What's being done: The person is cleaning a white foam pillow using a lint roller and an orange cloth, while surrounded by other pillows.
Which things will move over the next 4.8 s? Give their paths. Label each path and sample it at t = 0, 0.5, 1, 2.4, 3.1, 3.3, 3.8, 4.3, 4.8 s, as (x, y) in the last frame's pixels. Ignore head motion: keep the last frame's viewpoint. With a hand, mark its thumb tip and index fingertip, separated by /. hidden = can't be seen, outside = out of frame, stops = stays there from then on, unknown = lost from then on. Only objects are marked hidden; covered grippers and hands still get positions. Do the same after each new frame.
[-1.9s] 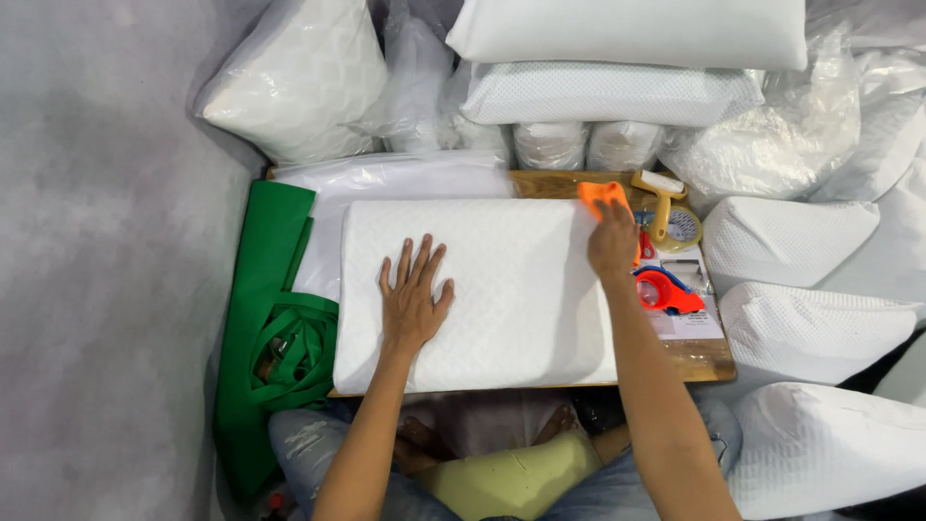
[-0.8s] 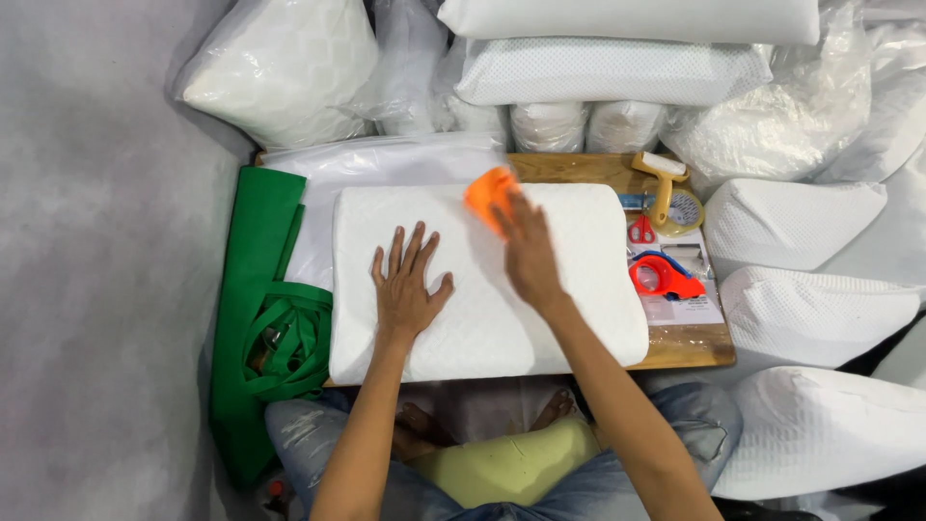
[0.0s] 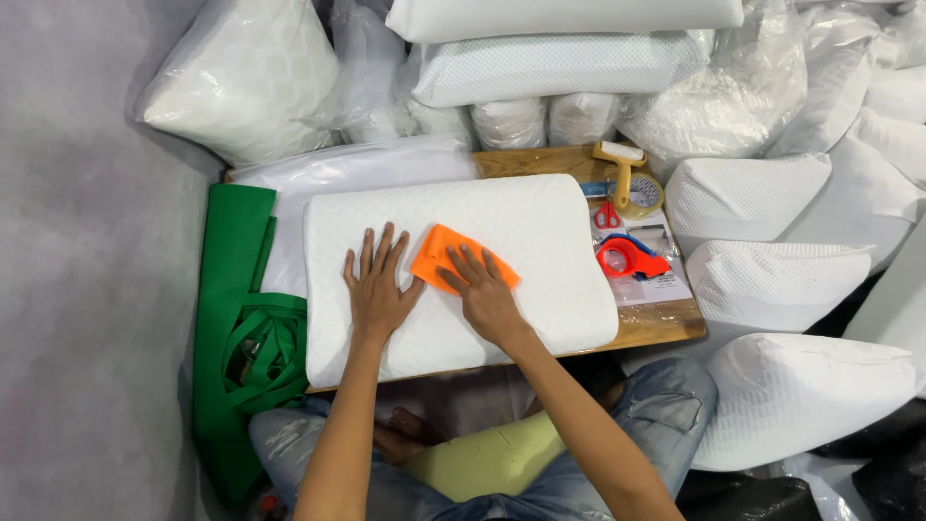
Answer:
orange cloth: (457, 258) (548, 234) (601, 262) (630, 300) (620, 302) (673, 271) (572, 190) (601, 305) (605, 159)
left hand: (420, 273)/(406, 235) (421, 273)/(406, 234) (416, 274)/(407, 236) (406, 271)/(406, 235) (406, 274)/(403, 236) (427, 265)/(426, 235) (564, 305)/(552, 272) (561, 307)/(548, 272) (339, 282)/(274, 268)
right hand: (466, 286)/(439, 269) (561, 274)/(546, 240) (601, 304)/(605, 268) (632, 331)/(635, 308) (625, 335)/(625, 310) (669, 304)/(681, 278) (571, 221)/(572, 195) (608, 334)/(592, 312) (610, 183)/(612, 160)

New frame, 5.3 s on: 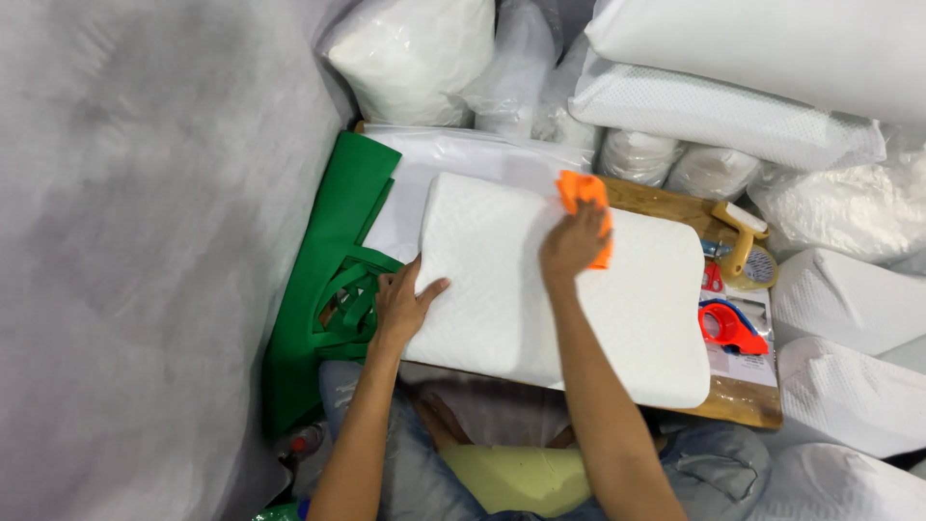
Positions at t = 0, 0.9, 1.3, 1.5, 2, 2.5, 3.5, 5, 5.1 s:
orange cloth: (586, 207) (633, 212) (399, 200) (534, 162) (431, 224) (684, 255) (589, 318) (710, 347) (706, 346)
left hand: (449, 275)/(425, 253) (448, 274)/(422, 250) (444, 275)/(418, 252) (443, 276)/(419, 252) (433, 281)/(418, 257) (395, 291)/(397, 277) (407, 311)/(409, 298) (427, 329)/(398, 317) (438, 327)/(405, 317)
right hand: (575, 219)/(582, 202) (636, 209)/(636, 205) (413, 197)/(397, 194) (558, 203)/(551, 168) (430, 250)/(419, 225) (672, 283)/(681, 258) (576, 342)/(572, 312) (702, 356)/(717, 340) (666, 361)/(700, 336)

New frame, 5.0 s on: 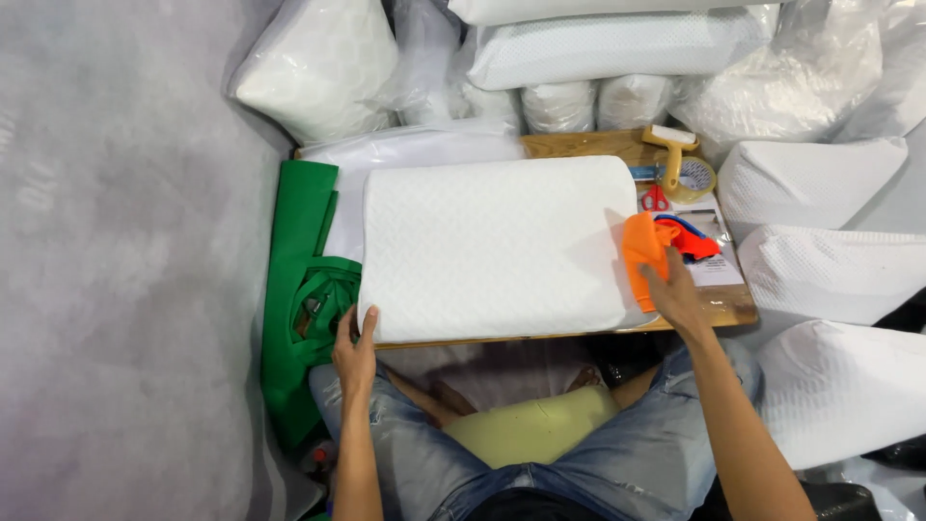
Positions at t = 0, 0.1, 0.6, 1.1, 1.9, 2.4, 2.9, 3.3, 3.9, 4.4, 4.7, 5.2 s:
white contoured foam pillow: (503, 249) (502, 248) (494, 268) (507, 305) stops
orange cloth: (647, 256) (640, 255) (576, 354) (519, 396) (549, 282) (534, 292) (538, 278) (548, 210) (443, 176) (565, 143) (577, 239) (585, 175)
left hand: (376, 306)/(356, 306) (387, 302)/(364, 304) (352, 209)/(346, 197) (424, 195)/(413, 172) (511, 260)/(505, 254) (506, 293)/(488, 285) (543, 277)/(537, 266) (486, 212)/(463, 194) (492, 226)/(469, 203) stops
right hand: (639, 266)/(654, 249) (605, 279)/(637, 250) (551, 374)/(574, 359) (519, 407)/(544, 395) (573, 288)/(593, 264) (550, 291)/(563, 275) (548, 261)/(541, 253) (549, 205)/(558, 182) (450, 179)/(433, 177) (576, 145)/(562, 121) (598, 259)/(576, 243) (606, 201)/(590, 178)

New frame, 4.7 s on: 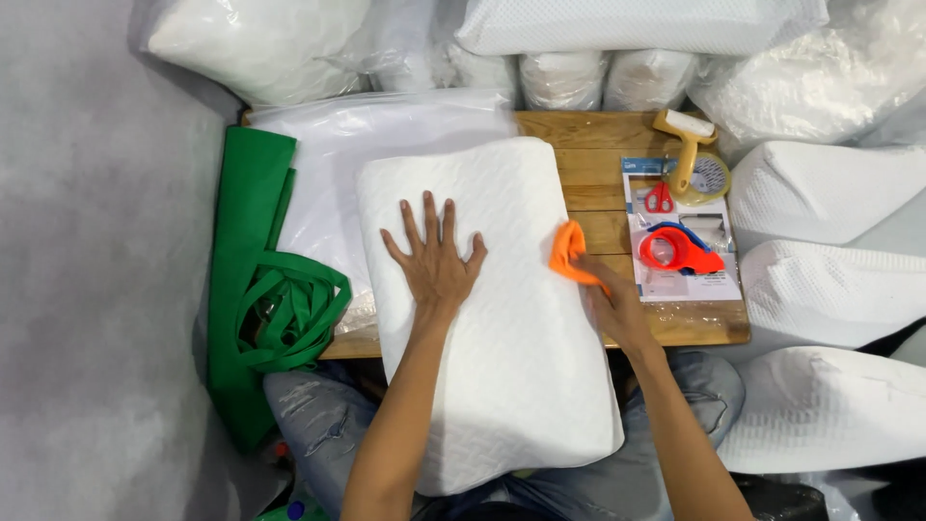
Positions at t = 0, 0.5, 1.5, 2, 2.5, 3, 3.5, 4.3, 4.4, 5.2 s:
white contoured foam pillow: (489, 311) (489, 311) (489, 311) (489, 311) (493, 324) (440, 307) (440, 311) (443, 328) stops
orange cloth: (572, 253) (589, 183) (588, 292) (656, 351) (607, 345) (486, 465) (541, 434) (564, 230) (583, 282) (464, 311)
left hand: (476, 236)/(448, 204) (479, 238)/(454, 206) (477, 239)/(451, 207) (408, 260)/(391, 246) (424, 284)/(372, 275) (429, 246)/(409, 195) (461, 242)/(446, 195) (560, 291)/(545, 253) (558, 288)/(542, 252) (398, 306)/(395, 272)
right hand: (594, 278)/(571, 259) (610, 214)/(595, 188) (605, 319)/(589, 306) (667, 360)/(680, 337) (572, 352)/(586, 322) (451, 479)/(468, 464) (561, 432)/(551, 398) (575, 243)/(573, 221) (605, 296)/(593, 271) (468, 331)/(451, 326)

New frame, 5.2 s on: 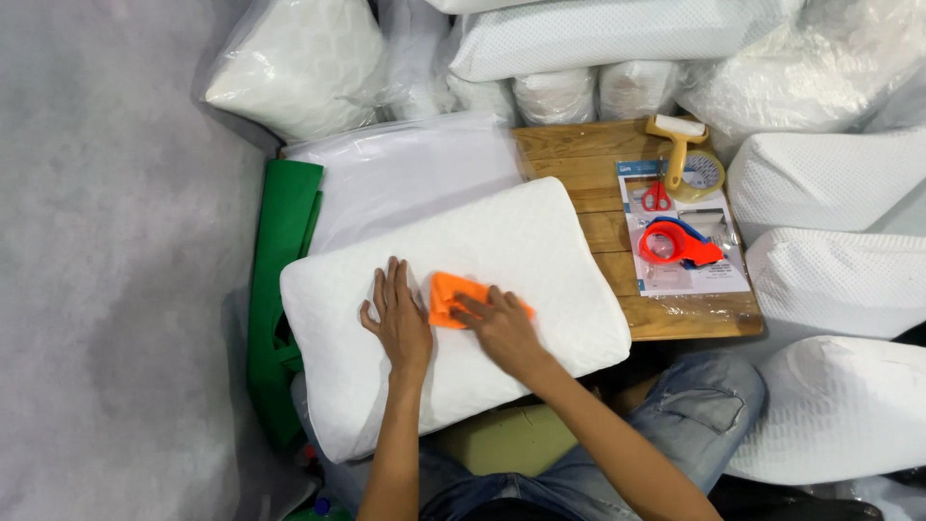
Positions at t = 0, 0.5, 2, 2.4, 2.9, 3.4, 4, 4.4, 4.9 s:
white contoured foam pillow: (453, 316) (453, 316) (453, 316) (453, 316) (453, 316) (460, 323) (481, 223) (479, 261) (470, 268)
orange cloth: (467, 301) (489, 223) (578, 171) (633, 328) (619, 241) (581, 255) (618, 276) (645, 292) (682, 314)
left hand: (406, 297)/(403, 266) (407, 304)/(402, 266) (444, 298)/(439, 270) (446, 300)/(440, 272) (329, 302)/(321, 295) (328, 321)/(305, 328) (264, 334)/(281, 324) (323, 318)/(312, 310) (325, 328)/(315, 315)
right hand: (471, 319)/(455, 315) (518, 255)/(490, 238) (596, 189)/(575, 171) (656, 338)/(633, 327) (619, 251)/(632, 221) (566, 263)/(579, 258) (642, 233)/(646, 217) (640, 275)/(636, 270) (676, 311)/(697, 305)

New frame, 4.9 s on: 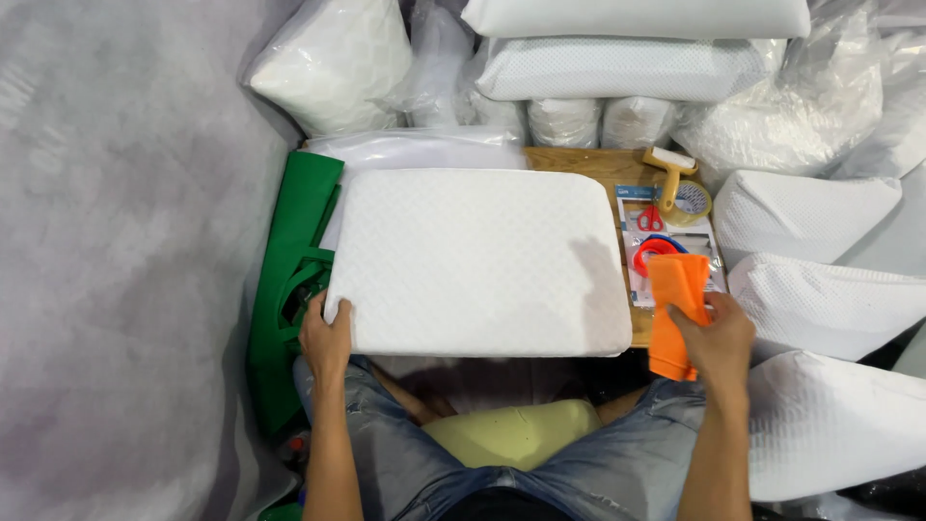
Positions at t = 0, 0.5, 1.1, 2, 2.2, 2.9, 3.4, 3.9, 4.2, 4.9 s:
white contoured foam pillow: (480, 263) (477, 263) (477, 263) (477, 263) (477, 263) (477, 263) (477, 263) (477, 263) (480, 269) (493, 319)
orange cloth: (677, 313) (472, 287) (571, 242) (468, 237) (546, 209) (546, 181) (629, 278) (642, 278) (621, 292) (510, 457)
left hand: (343, 303)/(331, 293) (413, 267)/(421, 251) (418, 264)/(420, 254) (416, 266)/(421, 256) (417, 266)/(422, 255) (415, 269)/(421, 256) (415, 271)/(418, 257) (379, 268)/(373, 254) (353, 238)/(343, 242) (454, 196)/(460, 180)
right hand: (672, 309)/(690, 306) (465, 310)/(462, 286) (574, 275)/(580, 249) (473, 257)/(451, 238) (550, 236)/(541, 207) (551, 205)/(538, 180) (630, 289)/(632, 274) (651, 269)/(651, 258) (609, 285)/(613, 275) (509, 463)/(507, 463)

